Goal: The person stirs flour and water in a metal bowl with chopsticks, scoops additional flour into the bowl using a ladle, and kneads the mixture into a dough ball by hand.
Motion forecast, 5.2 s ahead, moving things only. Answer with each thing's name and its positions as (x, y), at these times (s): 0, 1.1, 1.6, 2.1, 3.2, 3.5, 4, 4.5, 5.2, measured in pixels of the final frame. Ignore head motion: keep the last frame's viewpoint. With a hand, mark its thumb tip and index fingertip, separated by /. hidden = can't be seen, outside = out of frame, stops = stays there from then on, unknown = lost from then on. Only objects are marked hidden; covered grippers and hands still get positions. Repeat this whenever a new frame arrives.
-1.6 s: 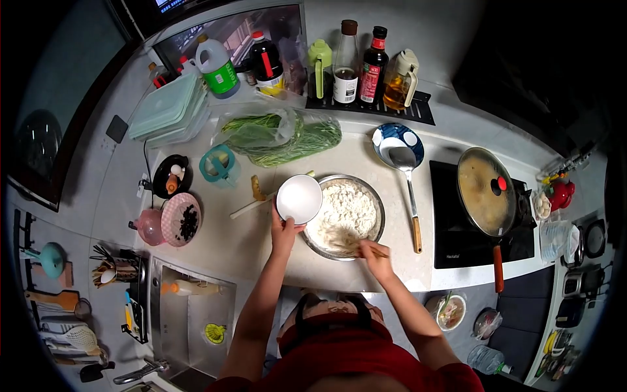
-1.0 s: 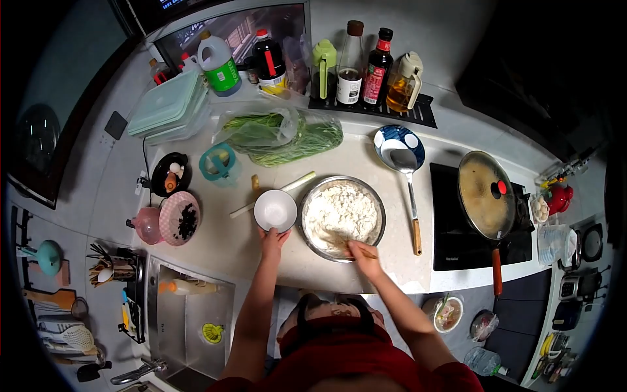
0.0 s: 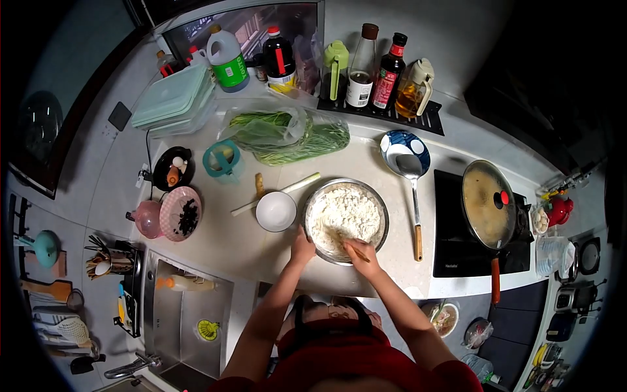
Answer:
small white bowl: (276, 212) (276, 212) (276, 212) (276, 212) (284, 208) (309, 217) (320, 218) (281, 209) (274, 210)
pair of wooden chopsticks: (354, 248) (353, 261) (354, 248) (373, 255) (375, 256) (377, 257) (376, 258) (344, 253) (363, 242)
left hand: (310, 239)/(301, 224) (310, 238)/(299, 221) (309, 237)/(298, 221) (312, 242)/(310, 231) (280, 227)/(273, 215) (299, 234)/(293, 218) (307, 233)/(294, 211) (282, 228)/(274, 218) (272, 223)/(276, 222)
right hand: (348, 246)/(345, 241) (360, 263)/(358, 261) (357, 256)/(356, 253) (371, 253)/(373, 256) (379, 251)/(374, 252) (378, 253)/(375, 252) (378, 253)/(374, 254) (341, 252)/(340, 249) (364, 243)/(363, 240)

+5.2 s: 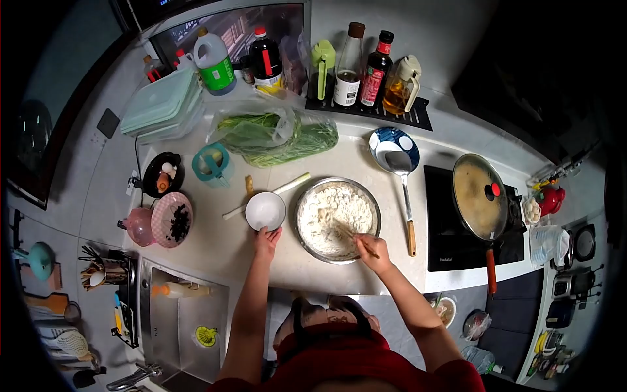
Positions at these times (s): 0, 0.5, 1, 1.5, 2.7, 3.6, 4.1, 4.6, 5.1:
small white bowl: (265, 212) (265, 212) (265, 212) (265, 212) (265, 212) (265, 212) (266, 211) (248, 221) (220, 230)
pair of wooden chopsticks: (357, 239) (356, 251) (351, 249) (356, 244) (377, 246) (340, 223) (268, 214) (246, 219) (220, 232)
left hand: (264, 225)/(268, 224) (301, 236)/(293, 225) (301, 236)/(296, 226) (340, 228)/(347, 230) (340, 215)/(346, 215) (304, 228)/(305, 222) (254, 221)/(242, 212) (236, 233)/(220, 223) (202, 236)/(197, 236)
right hand: (357, 241)/(356, 238) (355, 250)/(352, 247) (347, 245)/(346, 242) (358, 246)/(356, 246) (390, 248)/(383, 245) (342, 236)/(339, 229) (273, 235)/(265, 223) (254, 243)/(242, 231) (239, 251)/(222, 238)

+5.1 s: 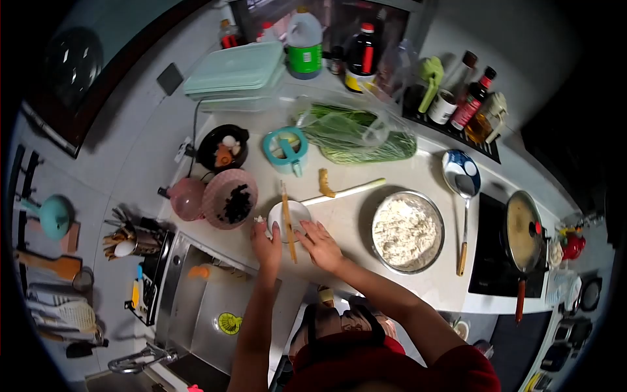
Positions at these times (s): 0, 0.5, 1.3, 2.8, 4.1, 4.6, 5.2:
shaggy flour dough: (405, 231) (405, 231) (406, 238) (401, 250) (406, 245) stops
left hand: (274, 224)/(266, 223) (399, 229)/(401, 234) (420, 216)/(415, 219) (408, 259)/(404, 254) (428, 259)/(424, 255) (424, 230)/(421, 224) (420, 248)/(417, 240)
right hand: (312, 247)/(299, 230) (425, 243)/(428, 233) (433, 239)/(447, 224) (440, 230)/(442, 224) stops

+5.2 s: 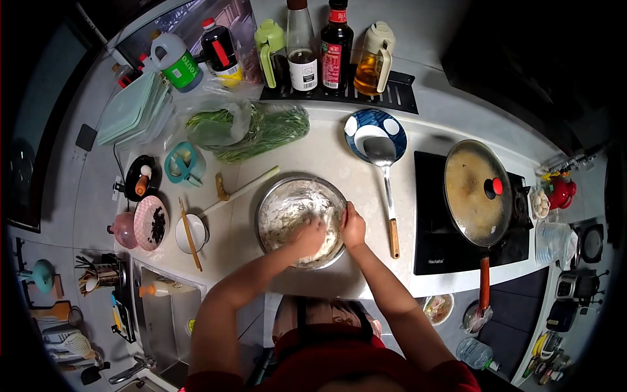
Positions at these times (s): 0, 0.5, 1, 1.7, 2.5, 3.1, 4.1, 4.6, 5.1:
shaggy flour dough: (309, 234) (311, 226) (304, 232) (311, 224) (308, 222) (314, 230) (309, 227) (318, 220) (316, 221)
left hand: (326, 237)/(321, 228) (331, 207)/(324, 204) (327, 237)/(320, 233) (309, 195)/(302, 201) (327, 207)/(322, 206) (338, 220)/(331, 216) (295, 220)/(282, 215) (334, 226)/(327, 225) (322, 222)/(319, 218)

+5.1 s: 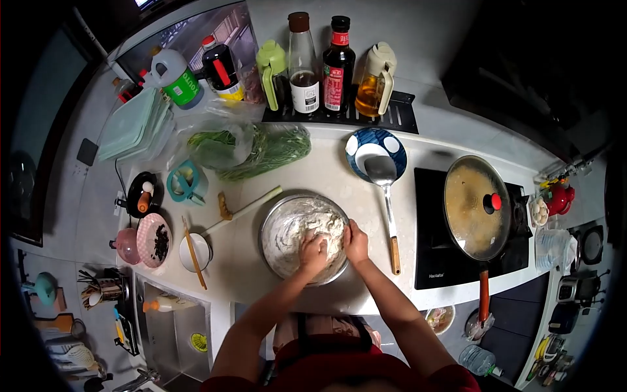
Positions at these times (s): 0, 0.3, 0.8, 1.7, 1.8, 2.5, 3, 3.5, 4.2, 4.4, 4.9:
shaggy flour dough: (318, 240) (317, 244) (320, 252) (319, 248) (315, 250) (315, 243) (315, 251) (316, 239) (311, 253) (315, 249) (317, 237)
left hand: (324, 241)/(322, 238) (321, 209)/(316, 213) (330, 256)/(332, 248) (341, 241)/(336, 239) (333, 259)/(330, 255) (332, 237)/(327, 227) (315, 225)/(311, 229) (331, 230)/(326, 226) (331, 255)/(327, 246) (333, 249)/(329, 242) (328, 212)/(325, 212)

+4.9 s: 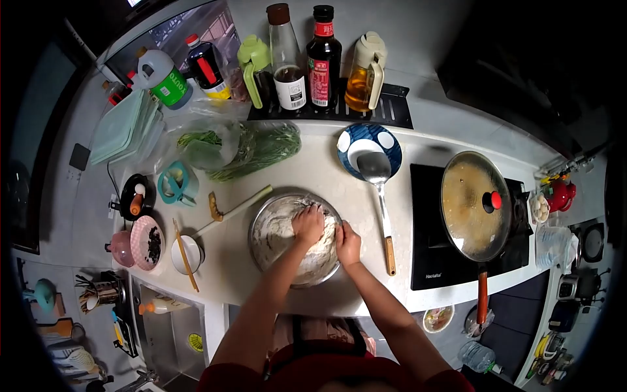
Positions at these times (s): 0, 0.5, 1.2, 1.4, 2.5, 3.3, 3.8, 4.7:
shaggy flour dough: (309, 238) (303, 252) (304, 238) (304, 241) (310, 239) stops
left hand: (319, 211)/(316, 212) (322, 258)/(318, 251) (300, 222)/(285, 218) (296, 221)/(284, 229) (327, 217)/(315, 212) (320, 229)/(318, 216) (298, 261)/(290, 253) (309, 253)/(307, 252)

